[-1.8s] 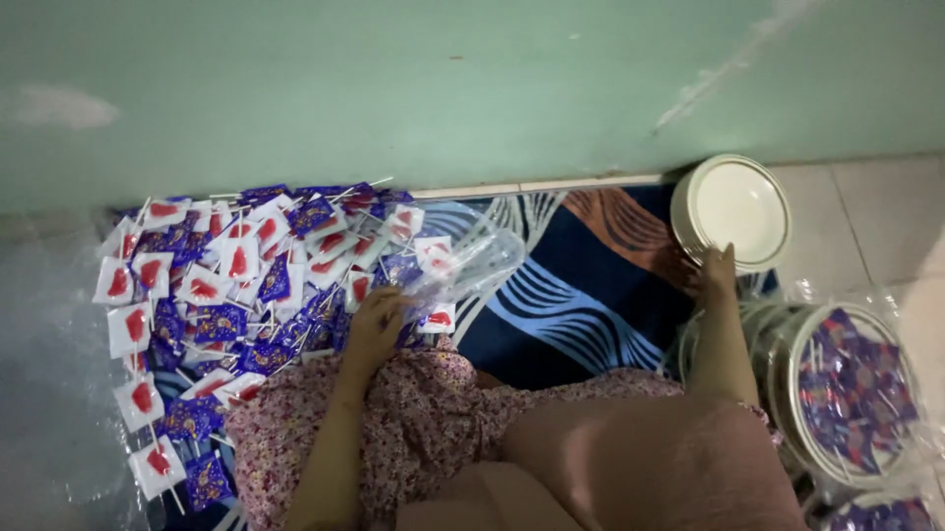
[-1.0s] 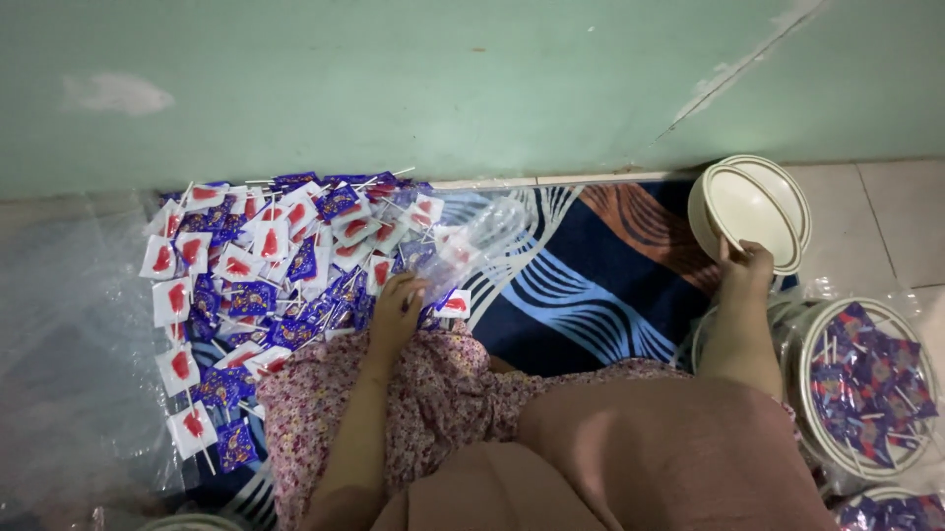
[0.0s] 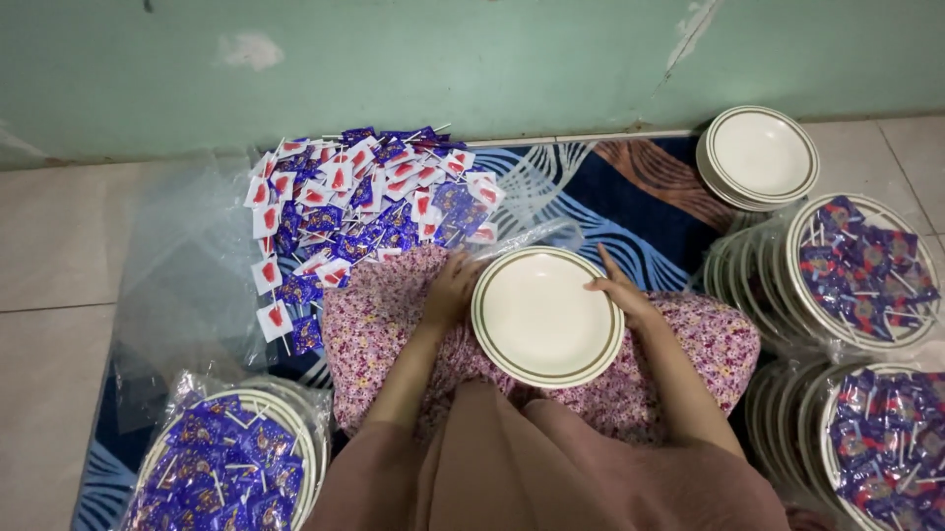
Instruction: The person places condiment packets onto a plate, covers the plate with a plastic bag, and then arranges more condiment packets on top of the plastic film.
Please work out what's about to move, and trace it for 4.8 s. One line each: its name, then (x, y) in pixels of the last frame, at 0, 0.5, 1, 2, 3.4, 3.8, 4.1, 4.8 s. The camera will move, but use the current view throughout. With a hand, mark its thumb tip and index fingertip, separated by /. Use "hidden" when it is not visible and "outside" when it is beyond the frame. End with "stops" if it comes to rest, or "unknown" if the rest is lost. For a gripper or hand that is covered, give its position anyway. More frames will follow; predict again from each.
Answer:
cream plate with green rim: (546, 316) (545, 315) (525, 297) (516, 281) (549, 256) (535, 239) stops
clear plastic bag: (520, 240) (537, 256) (524, 250) (514, 248) (549, 255) (540, 239) stops
left hand: (478, 272)/(485, 260) (490, 289)/(490, 278) (477, 265)/(479, 242) (452, 252)/(456, 243) (505, 254)/(499, 242) (460, 237)/(463, 211) (440, 228)/(445, 221) (416, 237)/(413, 229)
right hand: (587, 281)/(600, 241) (575, 283)/(575, 262) (559, 275)/(568, 271) (577, 271)/(592, 264) (579, 304)/(578, 288) (571, 292)/(564, 277) (570, 284)/(566, 272) (575, 277)/(575, 264)

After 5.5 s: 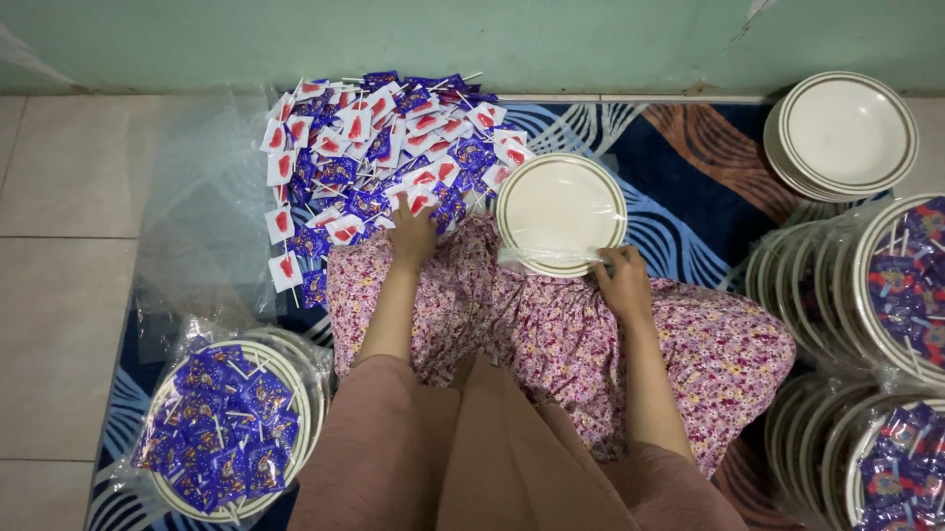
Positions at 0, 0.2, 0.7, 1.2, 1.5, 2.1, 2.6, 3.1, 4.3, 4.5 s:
bunch of purple lollipop packets: (419, 201) (422, 192) (535, 278) (556, 264) (559, 240) (549, 203) stops
bunch of purple lollipop packets: hidden hidden hidden hidden hidden hidden (450, 208) (445, 206) (543, 270) (548, 268)
left hand: (434, 220)/(435, 209) (426, 210)/(425, 205) (540, 278)/(539, 268) (556, 255)/(552, 250) (557, 267)/(556, 241) (541, 273)/(540, 244) (450, 216)/(456, 200) (444, 216)/(441, 194) (539, 279)/(539, 269) (541, 267)/(541, 264)
right hand: (594, 266)/(597, 253) (596, 265)/(599, 252) (603, 254)/(620, 252) (559, 288)/(558, 259) (559, 269)/(573, 248) (564, 267)/(566, 245) (563, 271)/(561, 253) (566, 268)/(565, 245) (555, 276)/(559, 254) (543, 288)/(545, 257)

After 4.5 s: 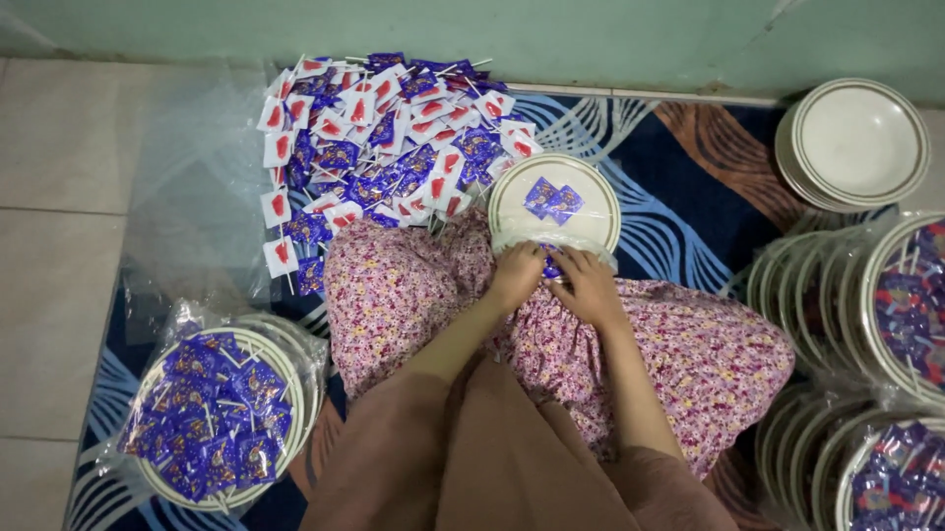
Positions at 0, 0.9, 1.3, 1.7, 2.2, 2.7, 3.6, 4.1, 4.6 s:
bunch of purple lollipop packets: (551, 264) (563, 220) (568, 206) stops
bunch of purple lollipop packets: hidden hidden hidden hidden (344, 198) (338, 189) (347, 171) (354, 166) (357, 143)
left hand: (544, 263)/(543, 259) (564, 248)/(540, 238) (534, 275)/(548, 255) (378, 216)/(364, 221) (354, 207)/(343, 204) (366, 200)/(347, 173) (343, 178)/(325, 154) (358, 173)/(345, 159) (355, 151)/(326, 142)
right hand: (546, 285)/(549, 253) (550, 251)/(571, 252) (550, 249)/(565, 247) (547, 254)/(567, 248) (547, 254)/(568, 245) (549, 255)/(568, 243) (548, 253)/(569, 246) (548, 254)/(570, 248) (560, 254)/(564, 250)

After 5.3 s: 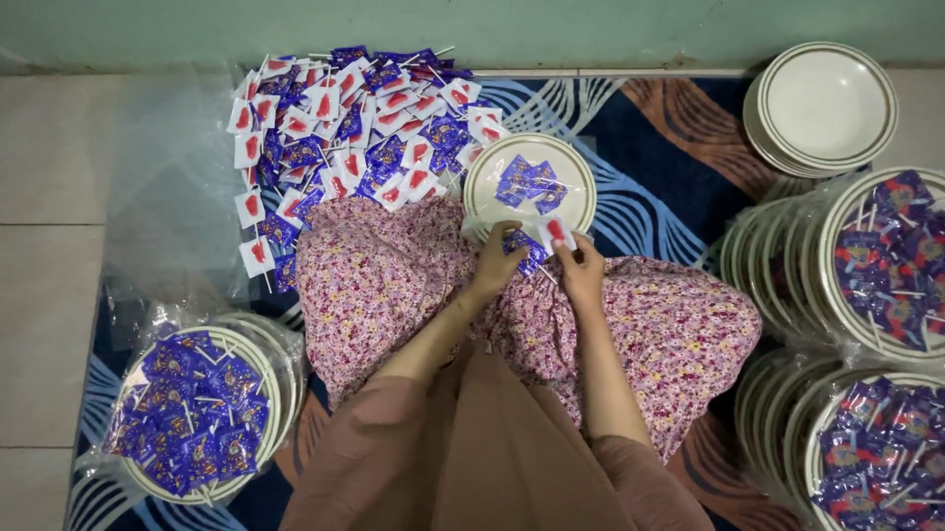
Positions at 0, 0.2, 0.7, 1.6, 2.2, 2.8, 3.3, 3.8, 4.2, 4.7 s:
bunch of purple lollipop packets: (540, 242) (533, 245) (531, 242) (520, 199) stops
bunch of purple lollipop packets: hidden hidden hidden (273, 259) (255, 257) (275, 231) (260, 214) (482, 222) (540, 242) (526, 236)
left hand: (531, 249)/(520, 221) (516, 250)/(517, 241) (520, 255)/(522, 239) (528, 230)/(507, 213) (291, 245)/(260, 218) (291, 245)/(283, 222) (259, 220)/(253, 209) (488, 229)/(480, 205) (534, 241)/(532, 236) (515, 235)/(507, 226)
right hand: (555, 238)/(560, 232) (565, 251)/(562, 248) (536, 263)/(539, 247) (531, 244)/(539, 227) (530, 243)/(537, 228) (524, 239)/(535, 228) (526, 240)/(535, 229) (534, 231)/(533, 231) (570, 228)/(570, 224) (531, 251)/(527, 245)

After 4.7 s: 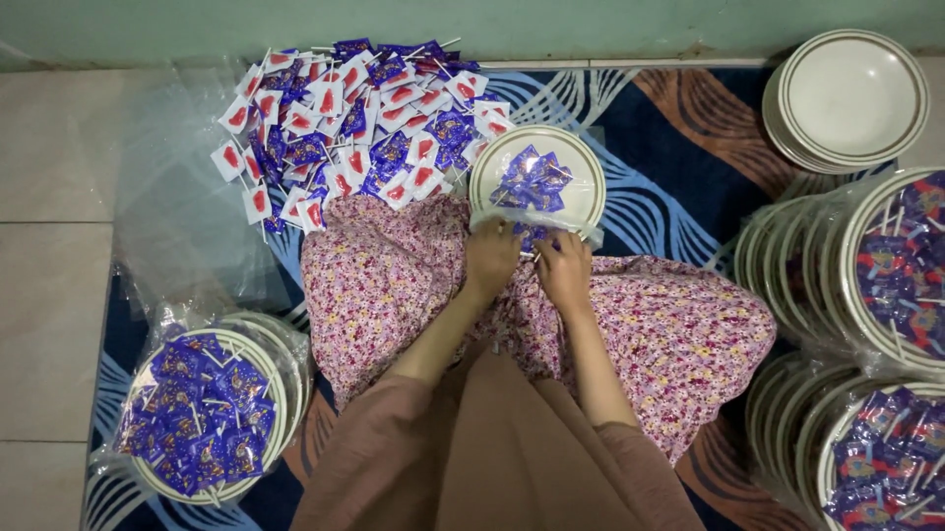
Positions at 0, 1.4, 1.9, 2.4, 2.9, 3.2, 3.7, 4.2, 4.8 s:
bunch of purple lollipop packets: (532, 236) (537, 189) stops
bunch of purple lollipop packets: hidden hidden hidden hidden hidden (404, 183) (423, 181) (425, 178) (433, 179)
left hand: (520, 234)/(512, 224) (526, 236)/(529, 217) (527, 240)/(523, 221) (527, 236)/(518, 218) (527, 234)/(517, 215) (513, 246)/(516, 239) (407, 183)/(395, 174) (428, 185)/(396, 164) (418, 179)/(417, 176)
right hand: (536, 251)/(533, 245) (527, 231)/(538, 221) (521, 226)/(530, 221) (523, 225)/(534, 225) (521, 223)/(537, 226) (521, 226)/(535, 228) (520, 231)/(533, 229) (526, 232)/(539, 231) (521, 226)/(535, 230)

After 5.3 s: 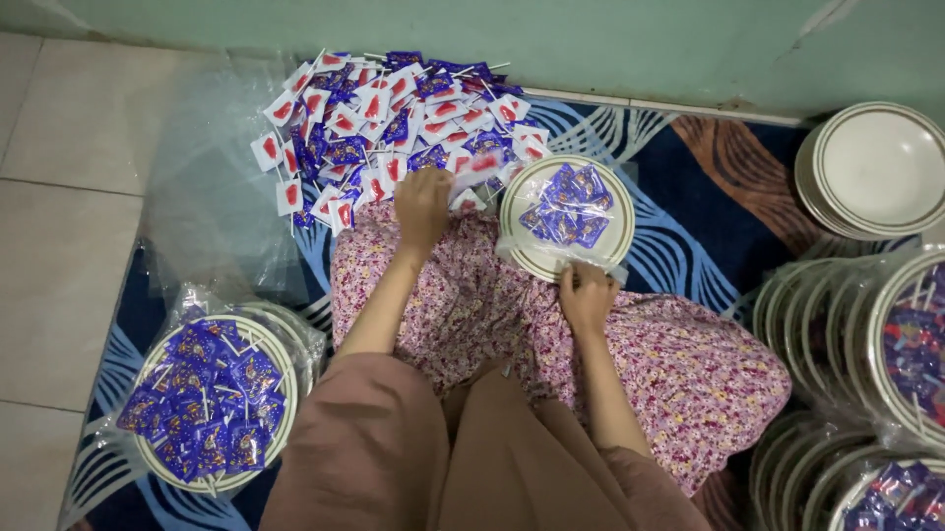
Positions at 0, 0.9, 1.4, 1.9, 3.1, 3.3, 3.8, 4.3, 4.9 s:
bunch of purple lollipop packets: (472, 171) (560, 273) (565, 230) (562, 224) stops
bunch of purple lollipop packets: hidden hidden hidden hidden (384, 170) (386, 171) (359, 165) (502, 231) (559, 270)
left hand: (450, 177)/(450, 183) (546, 274)/(543, 279) (557, 274)/(551, 245) (560, 265)/(548, 238) (403, 175)/(387, 175) (396, 182)/(396, 181) (359, 171)/(356, 174) (498, 238)/(491, 224) (540, 272)/(534, 267)
right hand: (565, 265)/(567, 262) (573, 292)/(575, 278) (557, 281)/(568, 259) (560, 277)/(566, 256) (553, 274)/(572, 252) (553, 274)/(572, 251) (556, 277)/(573, 254) (569, 274)/(567, 269) (593, 278)/(593, 275)

